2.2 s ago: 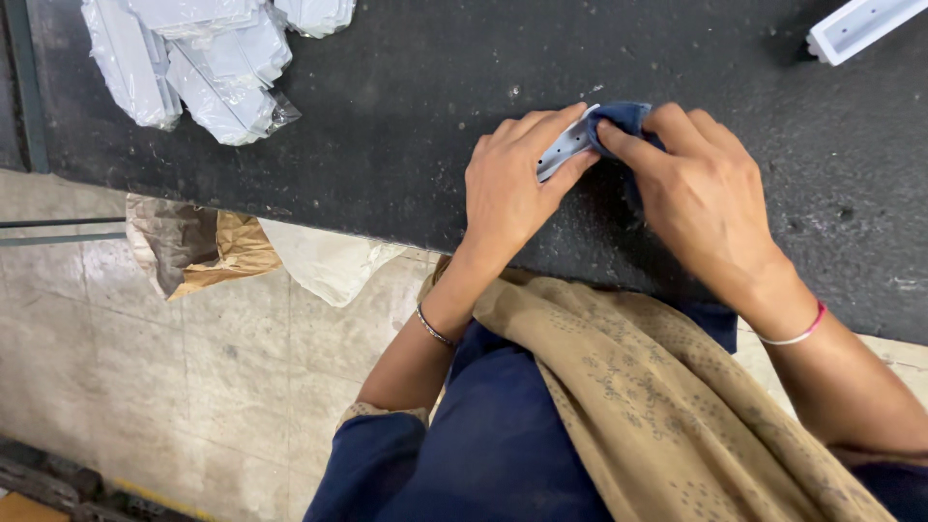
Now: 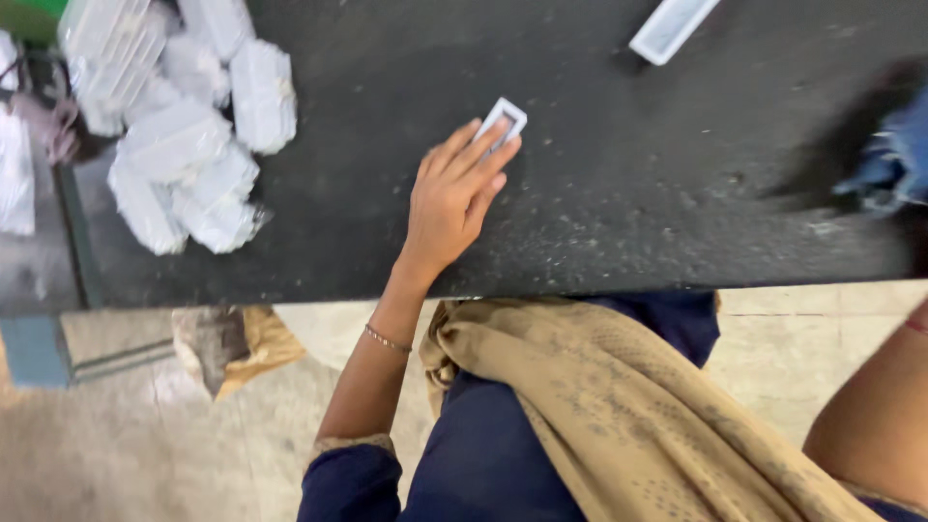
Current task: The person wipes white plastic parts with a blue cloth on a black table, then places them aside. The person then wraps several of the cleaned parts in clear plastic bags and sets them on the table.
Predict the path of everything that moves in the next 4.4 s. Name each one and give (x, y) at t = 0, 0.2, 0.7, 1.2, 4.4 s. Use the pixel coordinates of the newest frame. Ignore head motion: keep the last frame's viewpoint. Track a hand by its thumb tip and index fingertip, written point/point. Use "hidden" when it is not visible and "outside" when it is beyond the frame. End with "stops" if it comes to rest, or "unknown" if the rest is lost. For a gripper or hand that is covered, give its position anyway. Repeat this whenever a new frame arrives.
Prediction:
blue cloth: (892, 157) (921, 136) (897, 132) (882, 134) (911, 104)
white plastic tray part: (493, 133) (572, 12) outside outside hidden
white plastic tray part: (676, 20) (676, 20) outside outside hidden
left hand: (505, 173)/(514, 134) (585, 74)/(591, 19) (726, 6)/outside (723, 37)/outside (202, 115)/(148, 158)
right hand: outside/(921, 98) outside outside outside outside

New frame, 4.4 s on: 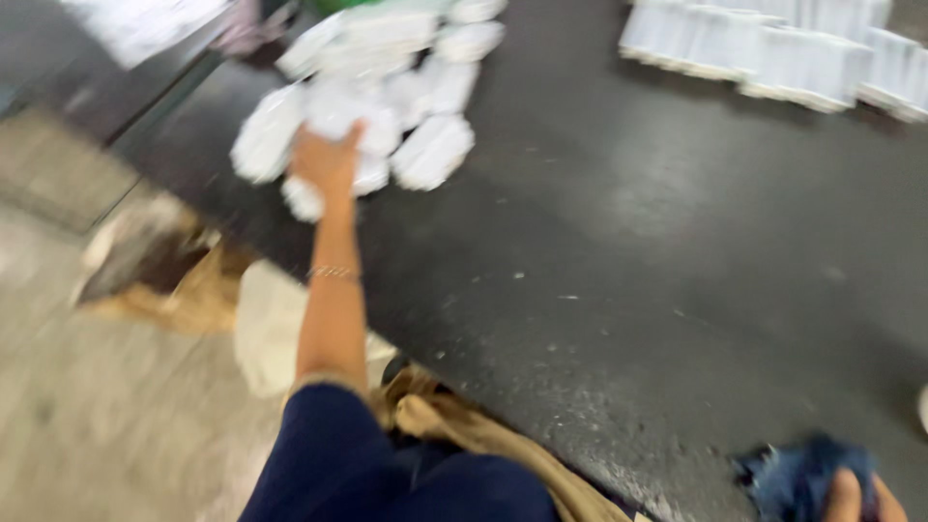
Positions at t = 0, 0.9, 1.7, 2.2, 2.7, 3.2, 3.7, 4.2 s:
blue cloth: (805, 481) (863, 406) stops
white plastic tray part: (352, 104) (576, 304) (600, 331) (614, 324) (602, 326) (605, 325) stops
white plastic tray part: (345, 125) (560, 288) (587, 343) (602, 333) stops
clear plastic wrapper: (349, 113) (581, 300) (600, 333) (615, 325) (604, 326) (606, 325) stops
left hand: (361, 117)/(294, 106) (587, 282)/(594, 249) (604, 322)/(608, 301) (598, 339)/(604, 317) (595, 321)/(595, 312) (597, 319)/(602, 310) (599, 312)/(603, 313) (607, 312)/(609, 297)
right hand: (843, 474)/(857, 473) (786, 381)/(833, 355) (619, 336)/(630, 305) (629, 334)/(635, 338) (617, 329)/(615, 312) (619, 317)/(620, 309) (623, 322)/(620, 304) (625, 310)/(623, 299)

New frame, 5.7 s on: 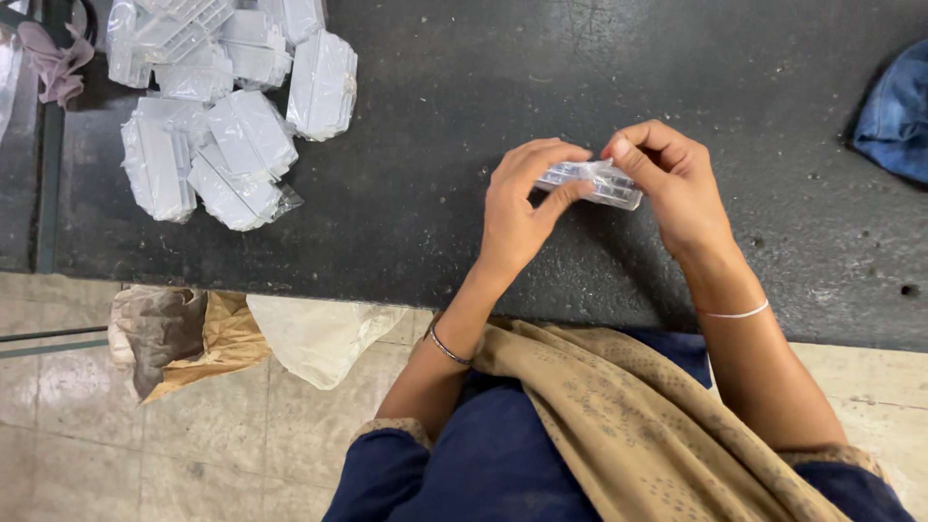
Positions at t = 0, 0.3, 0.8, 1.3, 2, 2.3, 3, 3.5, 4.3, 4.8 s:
white plastic tray part: (592, 181) (591, 178) (584, 187) (578, 205) (598, 196) (607, 199) (573, 188) (583, 187) (533, 169) (555, 180)
white plastic tray part: (592, 196) (591, 193) (577, 202) (573, 218) (595, 208) (600, 216) (570, 204) (576, 203) (510, 164) (530, 170)
clear plastic wrapper: (592, 183) (591, 176) (584, 183) (580, 202) (598, 195) (606, 198) (572, 172) (579, 175) (529, 162) (560, 179)
left hand: (586, 179)/(575, 161) (581, 157)/(575, 155) (575, 164)/(576, 156) (579, 195)/(579, 181) (587, 189)/(584, 183) (592, 198)/(594, 189) (544, 131)/(539, 131) (563, 180)/(566, 131) (533, 134)/(523, 129) (562, 152)/(557, 140)
right hand: (616, 146)/(610, 153) (616, 160)/(626, 149) (595, 184)/(605, 173) (604, 181)/(611, 180) (613, 197)/(622, 194) (609, 200)/(628, 187) (594, 212)/(607, 206) (603, 192)/(623, 172) (583, 170)/(571, 159) (576, 180)/(575, 141)

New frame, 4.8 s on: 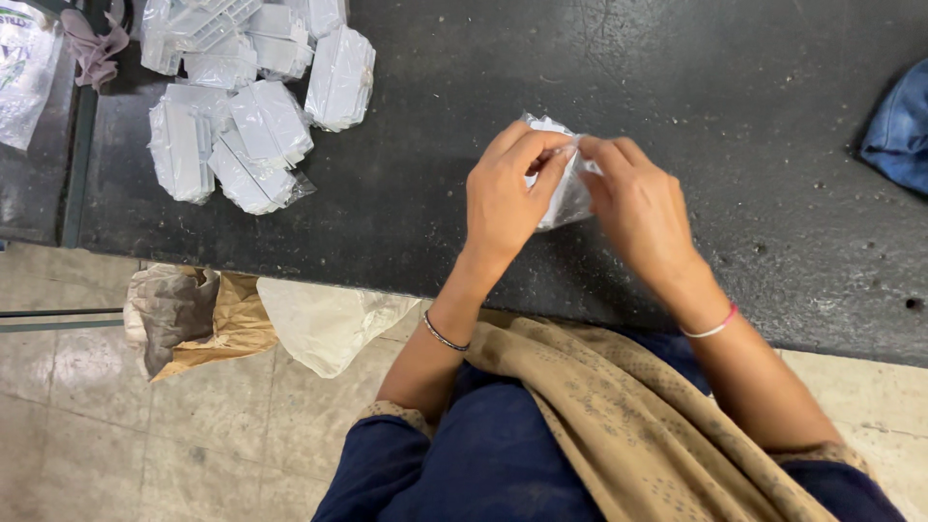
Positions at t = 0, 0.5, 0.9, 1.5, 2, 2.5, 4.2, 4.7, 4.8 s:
white plastic tray part: (560, 177) (584, 167) (585, 184) (591, 196) (755, 121) (801, 114) stops
white plastic tray part: (536, 167) (549, 156) (549, 178) (552, 189) (473, 163) (544, 195) hidden hidden hidden
clear plastic wrapper: (566, 177) (598, 171) (617, 173) (626, 191) (520, 142) (601, 206) hidden hidden hidden
left hand: (568, 150)/(564, 138) (607, 171)/(613, 148) (539, 133)/(518, 107) (553, 159)/(554, 134) (433, 132)/(442, 113) (509, 145)/(528, 142) (292, 275)/(283, 259) (339, 295)/(310, 332) (350, 289)/(345, 316)
right hand: (581, 179)/(582, 140) (614, 196)/(611, 171) (571, 209)/(607, 138) (591, 190)/(614, 150) (754, 153)/(830, 126) (661, 196)/(661, 181) (630, 160)/(629, 146) (596, 185)/(583, 171) (604, 185)/(588, 171)

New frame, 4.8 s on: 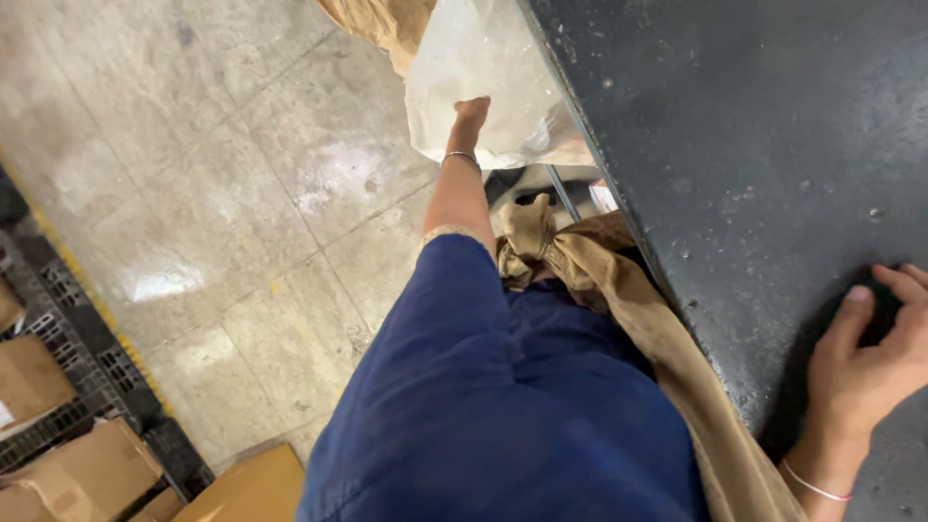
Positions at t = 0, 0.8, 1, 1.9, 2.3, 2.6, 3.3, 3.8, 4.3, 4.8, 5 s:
plastic-wrapped pack of white parts: outside outside outside outside (748, 11) (868, 190) (856, 245) (908, 281) outside (886, 363) (895, 373)
left hand: (498, 85)/(459, 98) outside outside outside outside (801, 112)/(829, 68) (813, 187)/(842, 169) (878, 246)/(884, 182) (897, 318)/(922, 190) (885, 366)/(906, 332) (887, 363)/(902, 329)
right hand: (860, 315)/(874, 293) (837, 285)/(853, 275) (835, 281)/(853, 272) (806, 274)/(831, 261) (841, 317)/(891, 307) (901, 412)/outside outside (881, 336)/outside outside (910, 345)/(906, 335) outside

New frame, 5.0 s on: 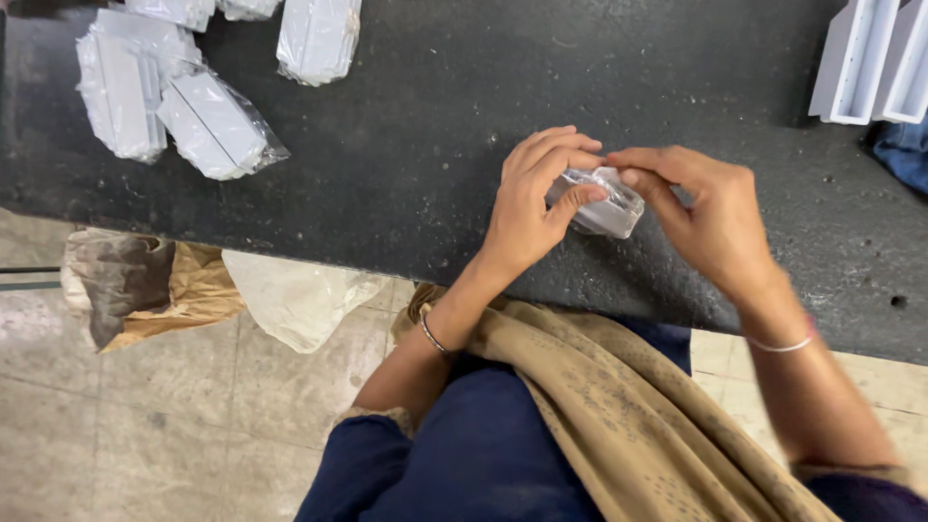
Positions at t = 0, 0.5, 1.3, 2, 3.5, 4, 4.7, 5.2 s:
plastic-wrapped pack of white parts: (597, 202) (600, 203) (606, 215) (589, 204) (587, 210) (580, 209) (570, 182) (568, 187)
left hand: (605, 192)/(596, 164) (611, 195)/(601, 164) (603, 209)/(601, 184) (595, 194)/(592, 188) (577, 187)/(580, 187) (569, 201)/(553, 189) (557, 179)/(537, 171) (580, 203)/(555, 193)
right hand: (623, 173)/(616, 153) (620, 201)/(623, 169) (627, 201)/(634, 195) (613, 216)/(616, 195) (598, 217)/(607, 200) (605, 206)/(622, 205) (615, 207)/(629, 207) (592, 181)/(602, 174)

